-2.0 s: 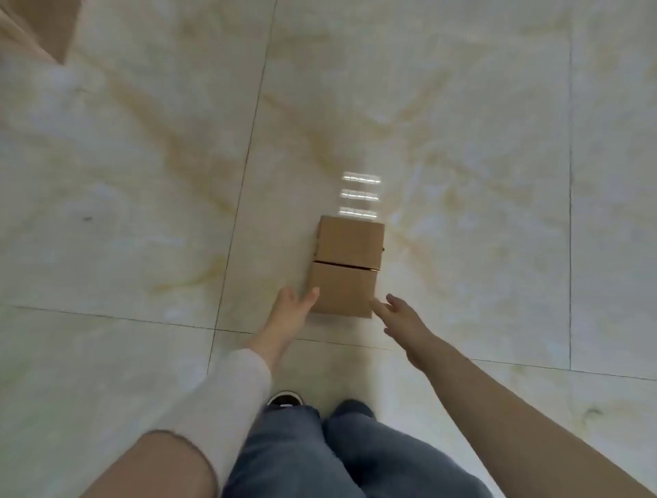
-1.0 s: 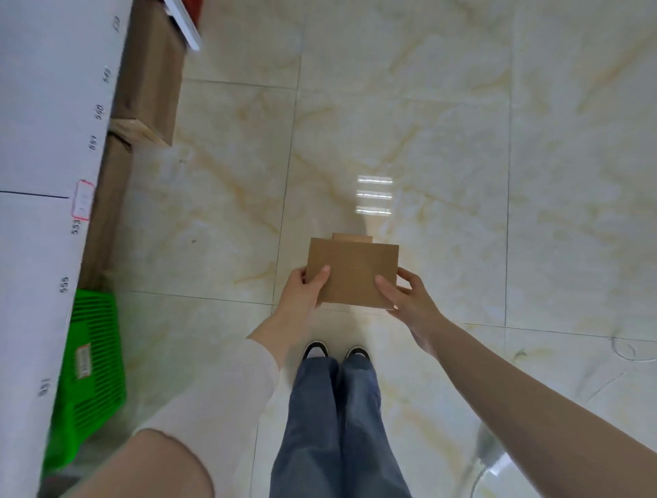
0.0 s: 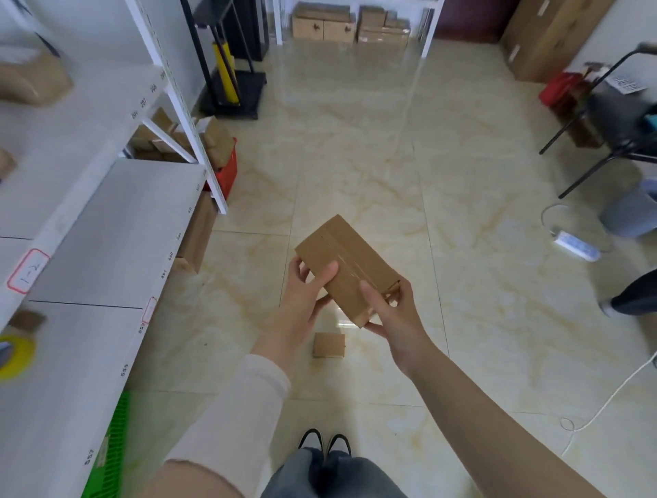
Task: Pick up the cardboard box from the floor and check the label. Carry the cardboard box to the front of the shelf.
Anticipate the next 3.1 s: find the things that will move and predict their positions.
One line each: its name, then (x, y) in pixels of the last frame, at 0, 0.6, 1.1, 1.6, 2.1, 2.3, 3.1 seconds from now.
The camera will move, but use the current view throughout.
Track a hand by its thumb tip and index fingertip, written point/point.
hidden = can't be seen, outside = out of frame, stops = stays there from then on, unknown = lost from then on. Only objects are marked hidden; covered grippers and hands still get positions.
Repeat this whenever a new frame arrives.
small cardboard box labeled 青岛: (347, 270) (357, 264) (374, 283) (381, 327) (386, 271) (390, 262) (394, 242)
left hand: (339, 265)/(318, 251) (354, 271)/(327, 242) (347, 276)/(338, 241) (367, 330)/(366, 277) (372, 276)/(355, 252) (361, 265)/(358, 242) (363, 243)/(358, 218)
right hand: (356, 282)/(380, 267) (378, 283)/(385, 264) (407, 297)/(404, 260) (400, 322)/(386, 277) (413, 284)/(411, 257) (422, 274)/(417, 250) (433, 253)/(420, 229)

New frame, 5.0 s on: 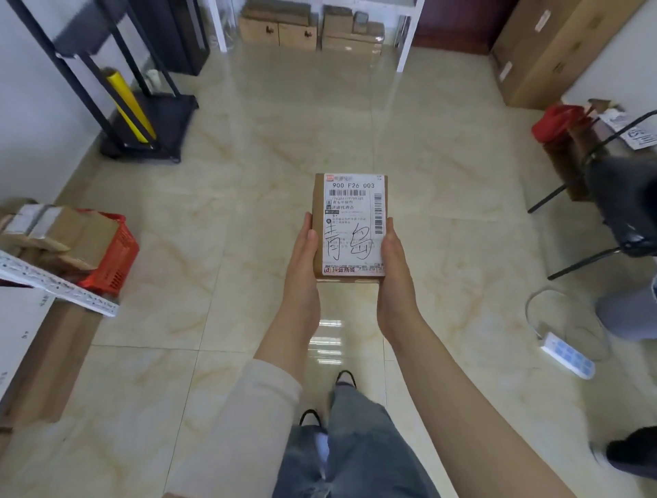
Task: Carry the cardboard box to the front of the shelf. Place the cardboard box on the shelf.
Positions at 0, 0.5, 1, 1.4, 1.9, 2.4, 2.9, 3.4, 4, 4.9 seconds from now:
small cardboard box labeled 青岛: (350, 227) (314, 90) (254, 22) outside outside outside outside outside outside outside
left hand: (323, 227)/(319, 207) (292, 63)/(291, 73) outside/(234, 8) outside outside outside outside outside outside outside
right hand: (384, 232)/(383, 214) (334, 75)/(334, 76) outside/(268, 7) outside outside outside outside outside outside outside

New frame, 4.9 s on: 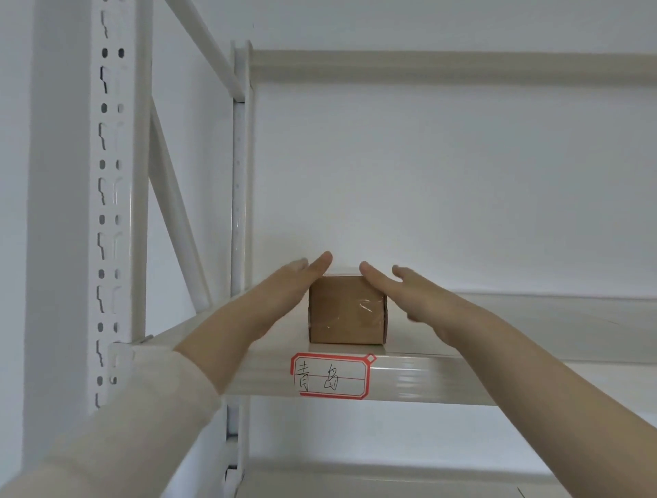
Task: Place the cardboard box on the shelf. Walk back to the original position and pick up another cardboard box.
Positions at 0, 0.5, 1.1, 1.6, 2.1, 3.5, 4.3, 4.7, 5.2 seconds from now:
small cardboard box labeled 青岛: (348, 308) (351, 304) (352, 296) (351, 296) (376, 299) hidden hidden hidden hidden
left hand: (336, 252)/(316, 261) (343, 306)/(331, 293) (346, 298)/(332, 290) (347, 296)/(316, 283) (318, 266)/(296, 257) unknown
right hand: (360, 261)/(383, 268) (358, 304)/(377, 267) (361, 297)/(375, 267) (361, 292)/(392, 261) (366, 262)/(383, 240) unknown

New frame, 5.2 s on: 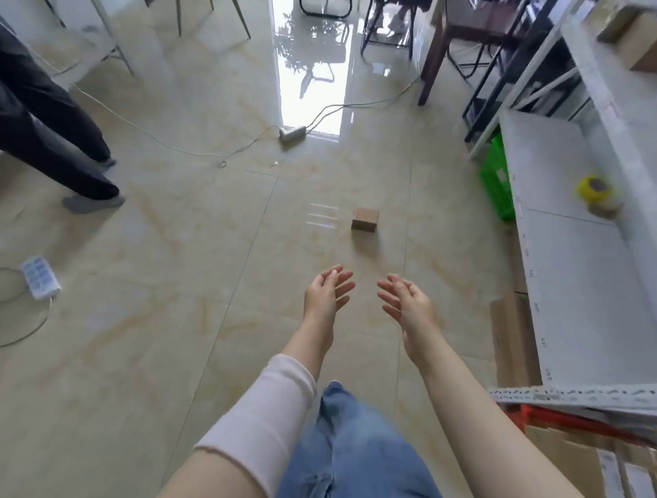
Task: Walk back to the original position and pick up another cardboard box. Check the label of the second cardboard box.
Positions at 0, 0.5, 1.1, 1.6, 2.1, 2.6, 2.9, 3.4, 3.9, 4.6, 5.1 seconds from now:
small cardboard box labeled 济南: (364, 220) (364, 220) (364, 220) (364, 220) (364, 220) (364, 220) (364, 220) (364, 220) (364, 220) (362, 214) (368, 190)
left hand: (334, 271)/(344, 266) (297, 104)/(306, 107) (304, 33)/(311, 40) outside/(349, 4) outside (467, 25)/(467, 31) (470, 49)/(468, 59) (429, 65)/(422, 76) (397, 137)/(397, 149) (370, 216)/(373, 225) (380, 189)/(382, 200)
right hand: (392, 276)/(386, 275) (333, 107)/(330, 111) (347, 37)/(344, 40) outside outside (458, 35)/(460, 40) (448, 49)/(449, 58) (399, 56)/(397, 68) (371, 125)/(363, 136) (356, 211)/(352, 218) (363, 186)/(357, 193)

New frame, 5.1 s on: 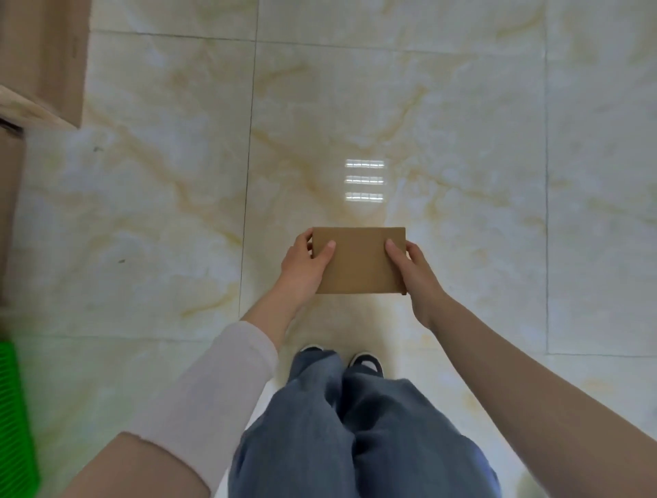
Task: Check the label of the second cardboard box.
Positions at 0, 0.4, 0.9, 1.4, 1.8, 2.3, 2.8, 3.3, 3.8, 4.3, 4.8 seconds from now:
small cardboard box labeled 济南: (358, 261) (556, 370) hidden hidden hidden hidden hidden hidden hidden hidden hidden

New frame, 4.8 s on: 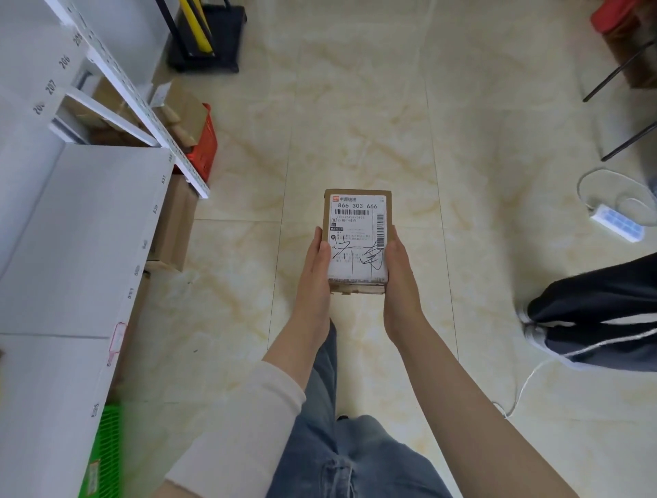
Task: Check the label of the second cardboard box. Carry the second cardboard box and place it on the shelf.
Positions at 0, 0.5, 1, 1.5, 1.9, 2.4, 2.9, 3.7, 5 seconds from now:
small cardboard box labeled 济南: (357, 241) (333, 66) outside outside outside outside outside outside outside
left hand: (332, 238)/(328, 228) (309, 59)/(309, 63) outside outside outside outside outside outside outside
right hand: (387, 239)/(384, 223) (352, 54)/(356, 55) outside outside outside outside outside outside outside

